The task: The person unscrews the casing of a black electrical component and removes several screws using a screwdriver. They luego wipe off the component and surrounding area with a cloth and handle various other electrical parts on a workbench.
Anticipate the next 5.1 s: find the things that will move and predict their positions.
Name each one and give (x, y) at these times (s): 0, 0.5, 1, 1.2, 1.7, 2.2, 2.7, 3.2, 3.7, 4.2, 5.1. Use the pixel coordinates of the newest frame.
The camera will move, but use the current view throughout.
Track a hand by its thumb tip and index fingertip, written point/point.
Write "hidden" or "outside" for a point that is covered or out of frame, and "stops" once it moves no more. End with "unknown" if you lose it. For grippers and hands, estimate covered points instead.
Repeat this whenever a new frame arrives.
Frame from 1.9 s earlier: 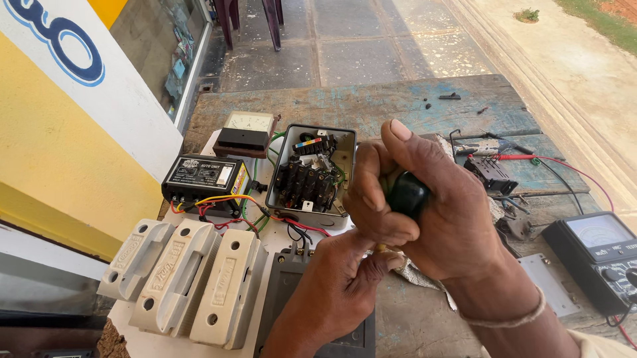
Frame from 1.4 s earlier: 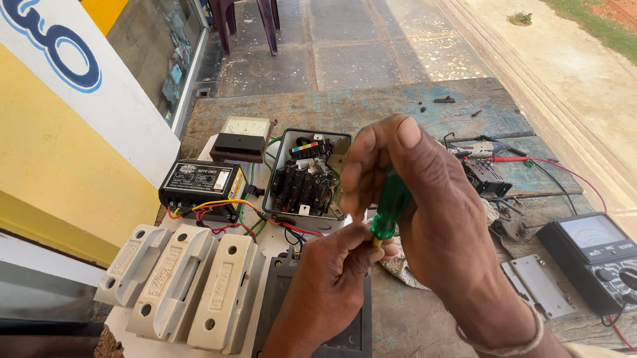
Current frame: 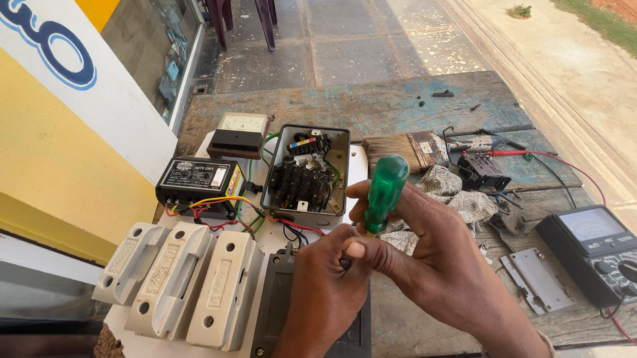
green-handled screwdriver: (379, 209) (323, 190) (255, 196) (257, 201) (204, 203) (216, 209) (221, 210) (243, 195) (215, 202) (222, 196) (247, 197)
left hand: (369, 251)/(368, 244) (316, 250)/(320, 240) (267, 244)/(272, 239) (261, 244)/(269, 224) (269, 249)/(269, 238) (261, 233)/(263, 221) (269, 233)/(265, 224) (272, 233)/(279, 217) (265, 227)/(259, 226) (290, 222)/(267, 226) (263, 248)/(266, 224)
right hand: (358, 249)/(356, 194) (290, 226)/(293, 179) (230, 231)/(236, 206) (234, 234)/(238, 217) (155, 102)/(174, 185) (197, 122)/(202, 177) (194, 130)/(211, 200) (235, 112)/(213, 190) (215, 109)/(199, 167) (216, 143)/(222, 178) (253, 120)/(245, 176)

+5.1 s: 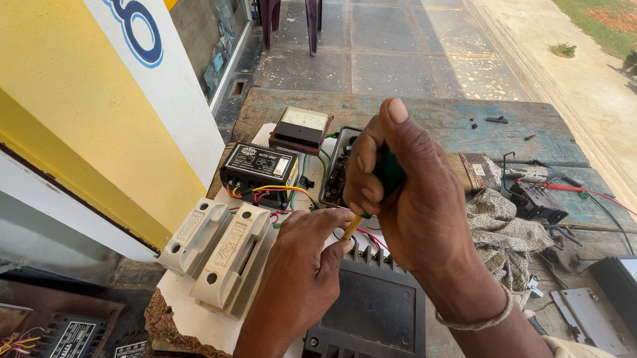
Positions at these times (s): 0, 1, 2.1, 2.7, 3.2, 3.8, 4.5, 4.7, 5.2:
green-handled screwdriver: (380, 189) (521, 271) outside outside outside outside outside outside outside
left hand: (342, 243)/(348, 220) (447, 339)/(441, 327) outside outside outside outside outside outside outside
right hand: (413, 112)/(375, 168) (570, 186)/(513, 238) (622, 303)/(546, 346) (616, 304)/outside outside/(534, 332) (609, 289)/outside outside outside/(526, 331) outside/(508, 326)

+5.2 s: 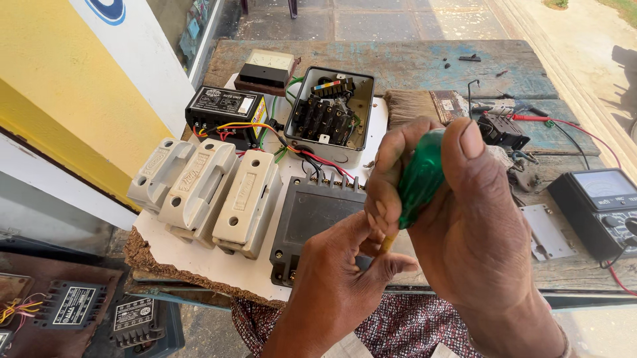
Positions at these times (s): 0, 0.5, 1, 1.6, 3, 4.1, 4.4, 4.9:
green-handled screwdriver: (411, 194) (464, 180) (395, 146) (256, 175) (243, 183) (241, 181) (254, 159) (228, 171)
left hand: (411, 261)/(392, 239) (373, 273)/(374, 265) (300, 242)/(291, 232) (276, 234)/(277, 214) (277, 234)/(275, 222) (280, 218)/(289, 194) (281, 223)/(284, 204) (279, 215)/(283, 200)
right hand: (490, 126)/(398, 169) (560, 90)/(473, 160) (490, 71)/(411, 142) (252, 82)/(242, 142) (238, 117)/(234, 174) (245, 61)/(214, 130) (254, 63)/(234, 149) (214, 53)/(185, 137)

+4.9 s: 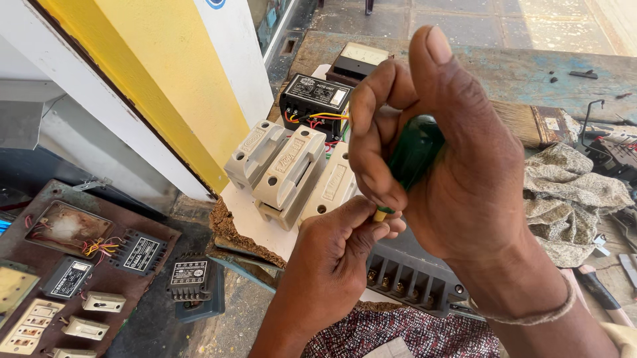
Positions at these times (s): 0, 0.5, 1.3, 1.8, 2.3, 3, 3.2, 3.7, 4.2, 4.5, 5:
green-handled screwdriver: (403, 174) (394, 185) (399, 189) (391, 185) (391, 175) (528, 180) (582, 181) (559, 203) (617, 195) (608, 205) (604, 243)
left hand: (392, 222)/(394, 206) (399, 223)/(380, 222) (398, 226)/(377, 226) (395, 227)/(368, 225) (384, 231)/(374, 214) (474, 309)/(391, 201) (482, 313)/(406, 199) (474, 308)/(407, 214) (483, 319)/(405, 214) (477, 312)/(404, 217) (476, 306)/(403, 221)
right hand: (432, 39)/(360, 128) (456, 82)/(387, 140) (472, 76)/(384, 145) (420, 93)/(366, 138) (366, 224)/(360, 194) (493, 190)/(490, 167) (551, 188)/(543, 170) (529, 207)/(514, 196) (606, 198)/(564, 195) (577, 217)/(551, 203) (505, 283)/(533, 251)

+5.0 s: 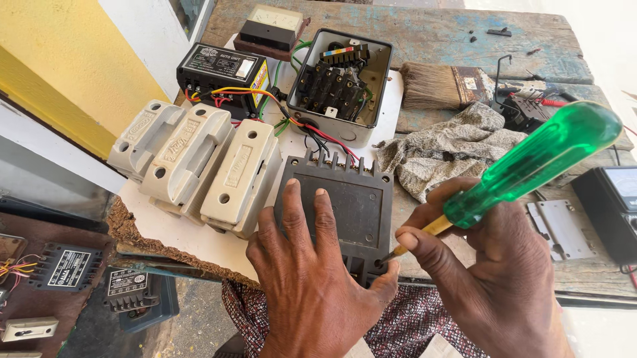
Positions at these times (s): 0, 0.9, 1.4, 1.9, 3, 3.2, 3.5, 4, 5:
green-handled screwdriver: (488, 194) (458, 183) (449, 187) (449, 176) (331, 130) (318, 134) (295, 143) (282, 144) (469, 94)
dark grey finned casing cover: (332, 217) (332, 217) (332, 217) (332, 217) (332, 217) (332, 217) (332, 217) (332, 217) (336, 201)
left hand: (392, 269)/(315, 194) (392, 268)/(317, 194) (392, 272)/(315, 192) (395, 274)/(309, 188) (372, 285)/(252, 221) (372, 285)/(249, 221) (370, 281)/(250, 219) (366, 277)/(251, 215) (362, 282)/(260, 209)
right hand: (403, 246)/(430, 210) (403, 245)/(397, 210) (393, 242)/(402, 205) (413, 242)/(403, 204) (302, 193)/(304, 172) (284, 197)/(297, 173) (268, 209)/(289, 185) (254, 213)/(260, 188) (454, 122)/(437, 114)

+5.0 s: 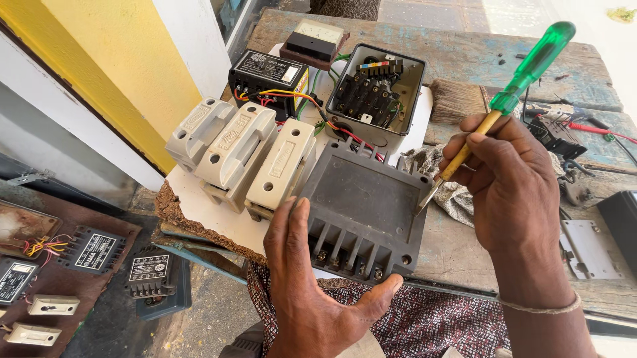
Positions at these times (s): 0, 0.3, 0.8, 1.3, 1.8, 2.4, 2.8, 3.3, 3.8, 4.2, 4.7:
green-handled screwdriver: (500, 109) (520, 106) (449, 152) (458, 158) (453, 168) (440, 143) (448, 142) (458, 142) (458, 160) (449, 156) (448, 172)
dark grey finned casing cover: (364, 205) (342, 171) (296, 145) (306, 175) (307, 182) (324, 182) (334, 181) (334, 172) (350, 196) (341, 194) (347, 214)
left hand: (388, 280)/(299, 201) (374, 244)/(276, 166) (328, 214)/(227, 148) (343, 248)/(239, 176) (344, 251)/(242, 181) (358, 256)/(256, 181) (376, 257)/(271, 178) (364, 238)/(272, 158) (398, 275)/(293, 190) (387, 267)/(278, 189) (389, 279)/(291, 205)
right hand: (484, 135)/(468, 126) (507, 139)/(489, 130) (453, 168)/(442, 158) (459, 172)/(451, 161) (438, 170)/(431, 177) (423, 153)/(413, 173) (429, 152)/(422, 173) (433, 153)/(433, 172) (439, 168)/(431, 177) (433, 167)/(430, 187) (429, 181)/(429, 199)

